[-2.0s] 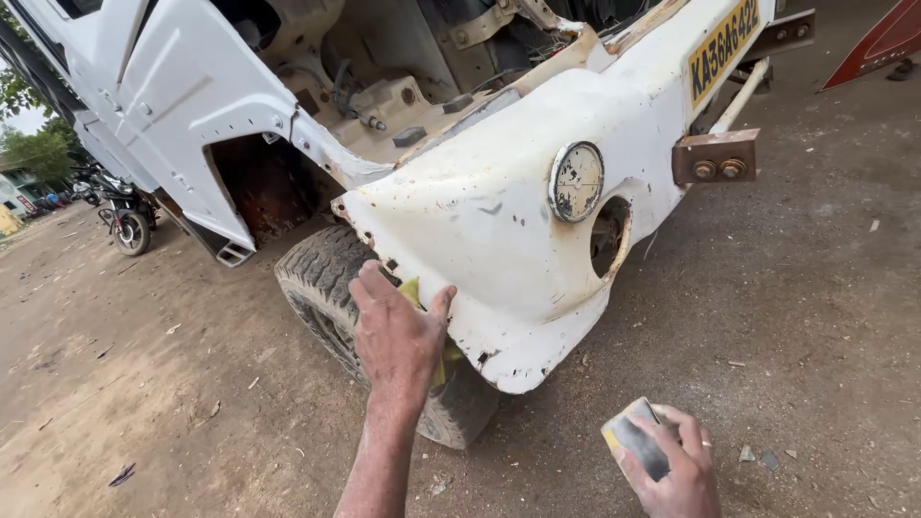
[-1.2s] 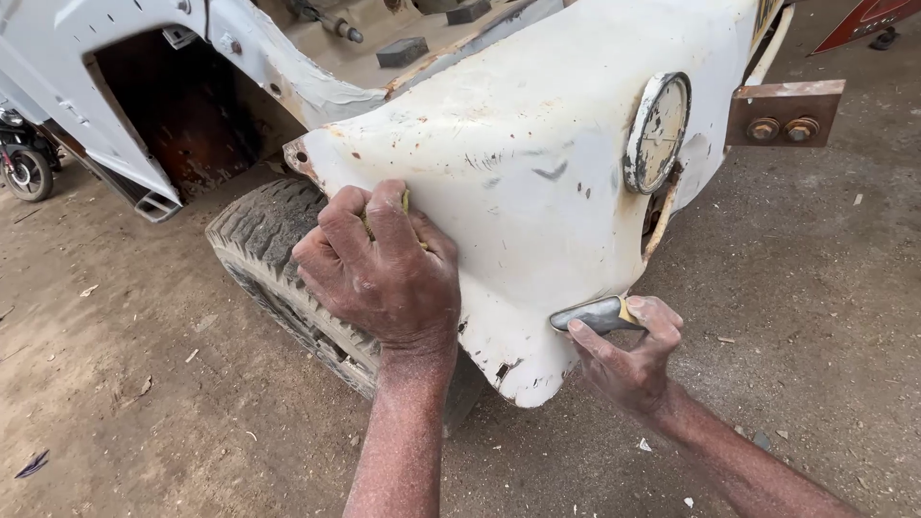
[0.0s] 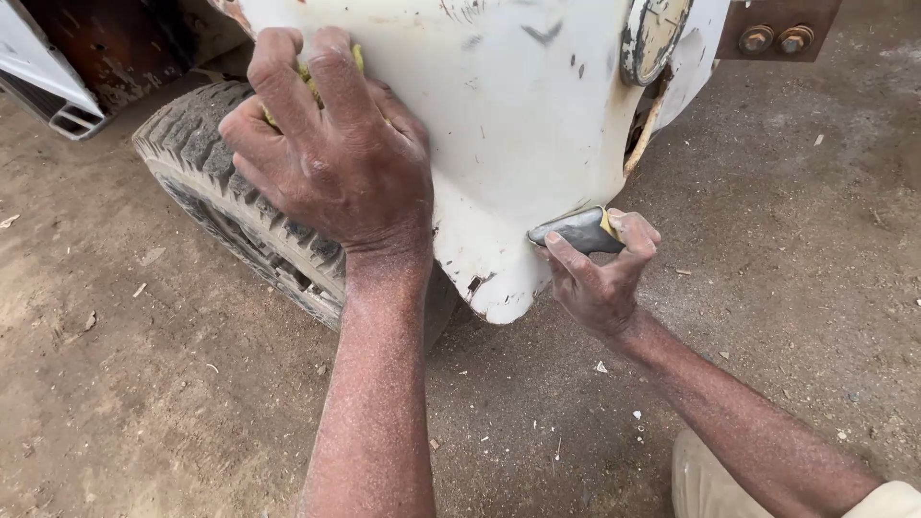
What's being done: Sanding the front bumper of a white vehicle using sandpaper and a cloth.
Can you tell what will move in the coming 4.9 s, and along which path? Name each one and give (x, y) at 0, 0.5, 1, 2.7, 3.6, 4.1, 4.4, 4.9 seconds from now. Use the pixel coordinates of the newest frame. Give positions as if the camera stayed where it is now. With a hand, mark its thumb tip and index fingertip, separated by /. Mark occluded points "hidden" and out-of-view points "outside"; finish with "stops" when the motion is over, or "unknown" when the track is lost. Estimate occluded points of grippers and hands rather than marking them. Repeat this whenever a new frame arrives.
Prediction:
yellow-green cloth: (319, 75) (364, 119) (361, 115) (521, 229) (379, 99) (362, 215) (344, 515) outside
yellow sanding block with grey sandpaper: (576, 232) (542, 250) (517, 230) hidden hidden (699, 446) outside (415, 316)
left hand: (331, 77)/(335, 46) (368, 105)/(363, 87) (364, 102)/(358, 84) (536, 266)/(518, 166) (336, 106)/outside (452, 212)/(438, 149) (365, 496)/(331, 460) outside/(335, 11)
right hand: (524, 249)/(532, 239) (514, 267)/(511, 260) (508, 254)/(498, 243) (587, 398)/(545, 345) (376, 75)/(408, 0) (693, 437)/(685, 411) (748, 488)/(731, 500) (498, 265)/(472, 307)

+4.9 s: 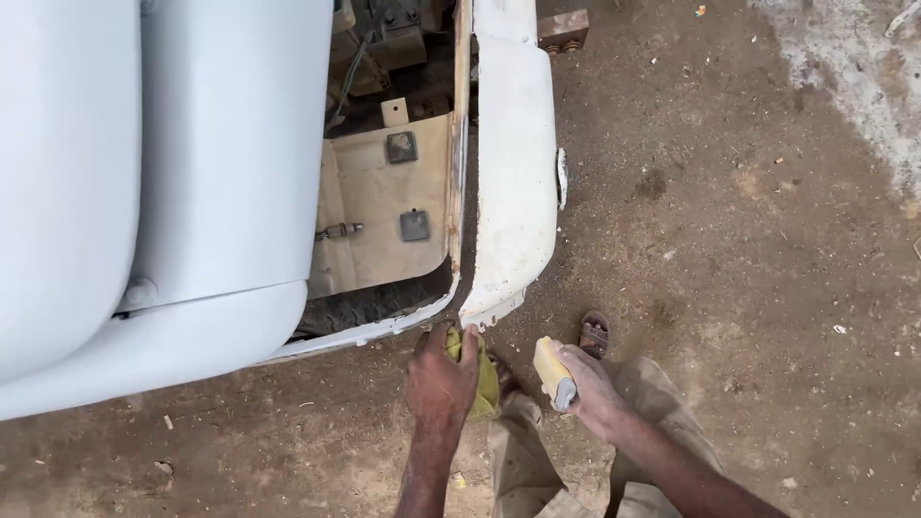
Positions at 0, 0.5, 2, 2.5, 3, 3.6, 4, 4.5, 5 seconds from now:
yellow-green cloth: (476, 371) (471, 381) (458, 392) (470, 398) (499, 341) (470, 107) (481, 174) (478, 191) (468, 210)
yellow sanding block with grey sandpaper: (554, 373) (496, 334) (487, 348) (544, 354) (621, 365) (723, 285) (677, 145) (523, 63) (495, 28)
left hand: (476, 329)/(455, 325) (455, 336)/(458, 326) (468, 349)/(467, 331) (470, 354)/(461, 343) (509, 337)/(491, 303) (509, 101)/(496, 62) (515, 158)/(498, 127) (535, 189)/(504, 152) (530, 211)/(500, 173)
right hand: (564, 347)/(555, 351) (488, 336)/(495, 320) (477, 342)/(484, 334) (556, 341)/(542, 333) (637, 343)/(629, 343) (744, 260)/(724, 277) (676, 128)/(664, 127) (508, 88)/(504, 57) (483, 53)/(495, 29)

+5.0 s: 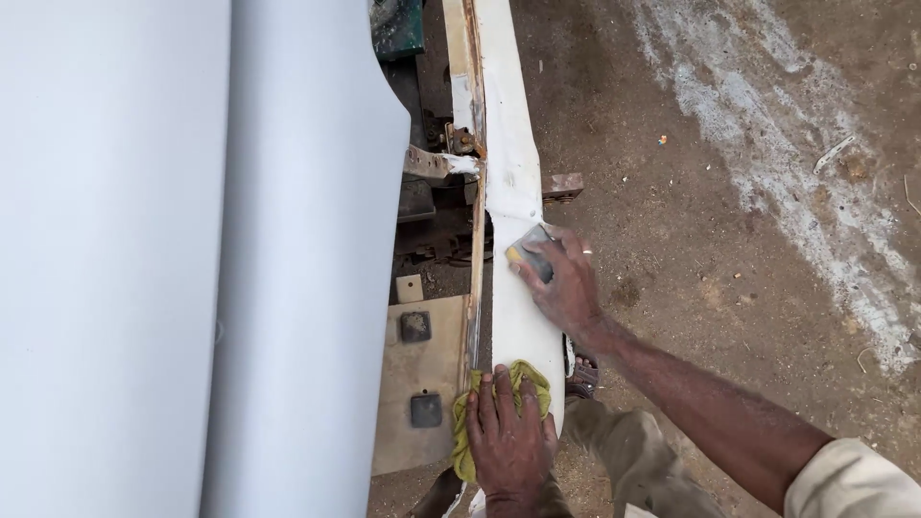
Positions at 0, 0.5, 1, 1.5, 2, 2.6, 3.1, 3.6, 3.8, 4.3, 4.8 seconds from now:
yellow-green cloth: (492, 410) (476, 302) (490, 303) (490, 303) (489, 303) (483, 317) (489, 314) (496, 317) (488, 319) (496, 345) (502, 340)
yellow sanding block with grey sandpaper: (532, 255) (539, 281) (535, 293) (533, 264) (527, 289) (518, 263) (528, 278) (536, 262) (541, 246) (546, 315) (552, 240)
left hand: (545, 419)/(523, 383) (505, 324)/(485, 284) (490, 293)/(478, 264) (495, 276)/(480, 254) (495, 275)/(483, 250) (484, 284)/(472, 268) (482, 277)/(478, 250) (489, 282)/(486, 251) (485, 284)/(480, 254) (497, 307)/(498, 268) (501, 306)/(503, 267)
right hand: (520, 275)/(531, 253) (526, 312)/(526, 277) (523, 313)/(531, 283) (519, 286)/(528, 259) (518, 307)/(526, 282) (507, 284)/(517, 261) (515, 292)/(518, 266) (525, 294)/(524, 266) (531, 281)/(525, 254) (538, 319)/(535, 294) (531, 273)/(545, 248)

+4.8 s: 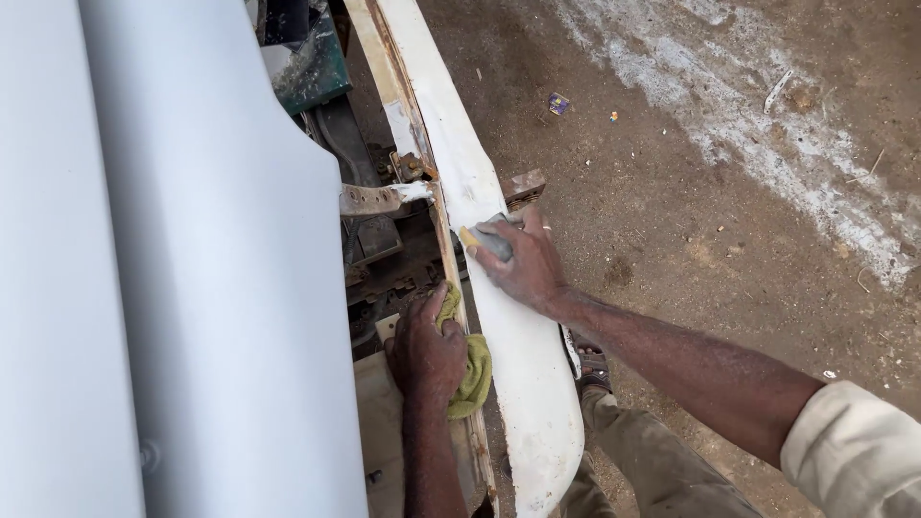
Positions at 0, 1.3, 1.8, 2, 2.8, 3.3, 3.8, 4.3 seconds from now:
yellow-green cloth: (469, 360) (485, 355) (487, 357) (482, 351) (472, 341) (479, 337) (450, 325) (449, 322)
yellow sanding block with grey sandpaper: (489, 239) (502, 231) (532, 280) (531, 298) (510, 240) (518, 280) (521, 308) (499, 249)
left hand: (457, 323)/(447, 283) (473, 312)/(451, 285) (471, 310)/(449, 295) (472, 310)/(449, 300) (467, 314)/(444, 296) (466, 317)/(445, 297) (448, 321)/(423, 297) (447, 315)/(424, 298)
right hand: (478, 280)/(485, 249) (490, 276)/(494, 253) (513, 300)/(508, 276) (521, 309)/(514, 283) (491, 280)/(503, 256) (505, 298)/(503, 272) (517, 318)/(509, 290) (495, 291)/(493, 266)

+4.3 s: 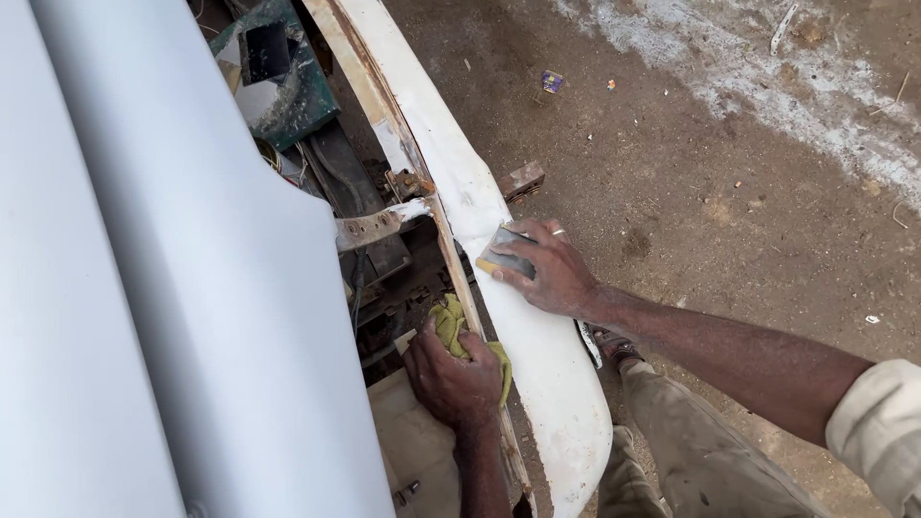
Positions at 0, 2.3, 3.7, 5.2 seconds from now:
yellow-green cloth: (465, 338) hidden (571, 408) (573, 427)
yellow sanding block with grey sandpaper: (508, 255) (721, 245) (510, 256) (527, 330)
right hand: (508, 297)/(504, 271) (721, 239)/(708, 237) (519, 285)/(506, 265) (523, 333)/(511, 310)

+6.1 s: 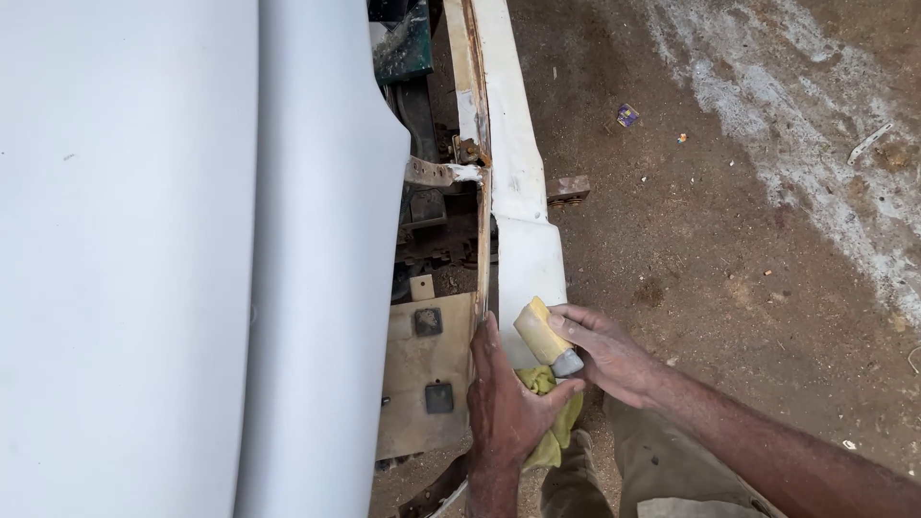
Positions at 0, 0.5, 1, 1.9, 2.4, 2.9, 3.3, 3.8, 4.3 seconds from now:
yellow-green cloth: (551, 414) (556, 420) (520, 416) (504, 420) (504, 424) (507, 427) (513, 418) (476, 370) (527, 164)
yellow sanding block with grey sandpaper: (548, 338) (558, 358) (516, 286) (493, 264) (494, 257) (495, 251) (506, 268) (513, 221) (779, 290)
left hand: (573, 380)/(486, 312) (581, 389)/(520, 332) (513, 366)/(476, 333) (464, 357)/(450, 358) (465, 364)/(451, 364) (470, 363)/(456, 364) (471, 359)/(457, 369) (482, 406)/(450, 396) (552, 184)/(536, 177)
right hand: (560, 315)/(540, 315) (559, 344)/(545, 344) (512, 324)/(506, 298) (492, 289)/(486, 269) (489, 300)/(481, 280) (498, 304)/(485, 283) (499, 288)/(497, 263) (509, 263)/(507, 241) (768, 292)/(767, 281)

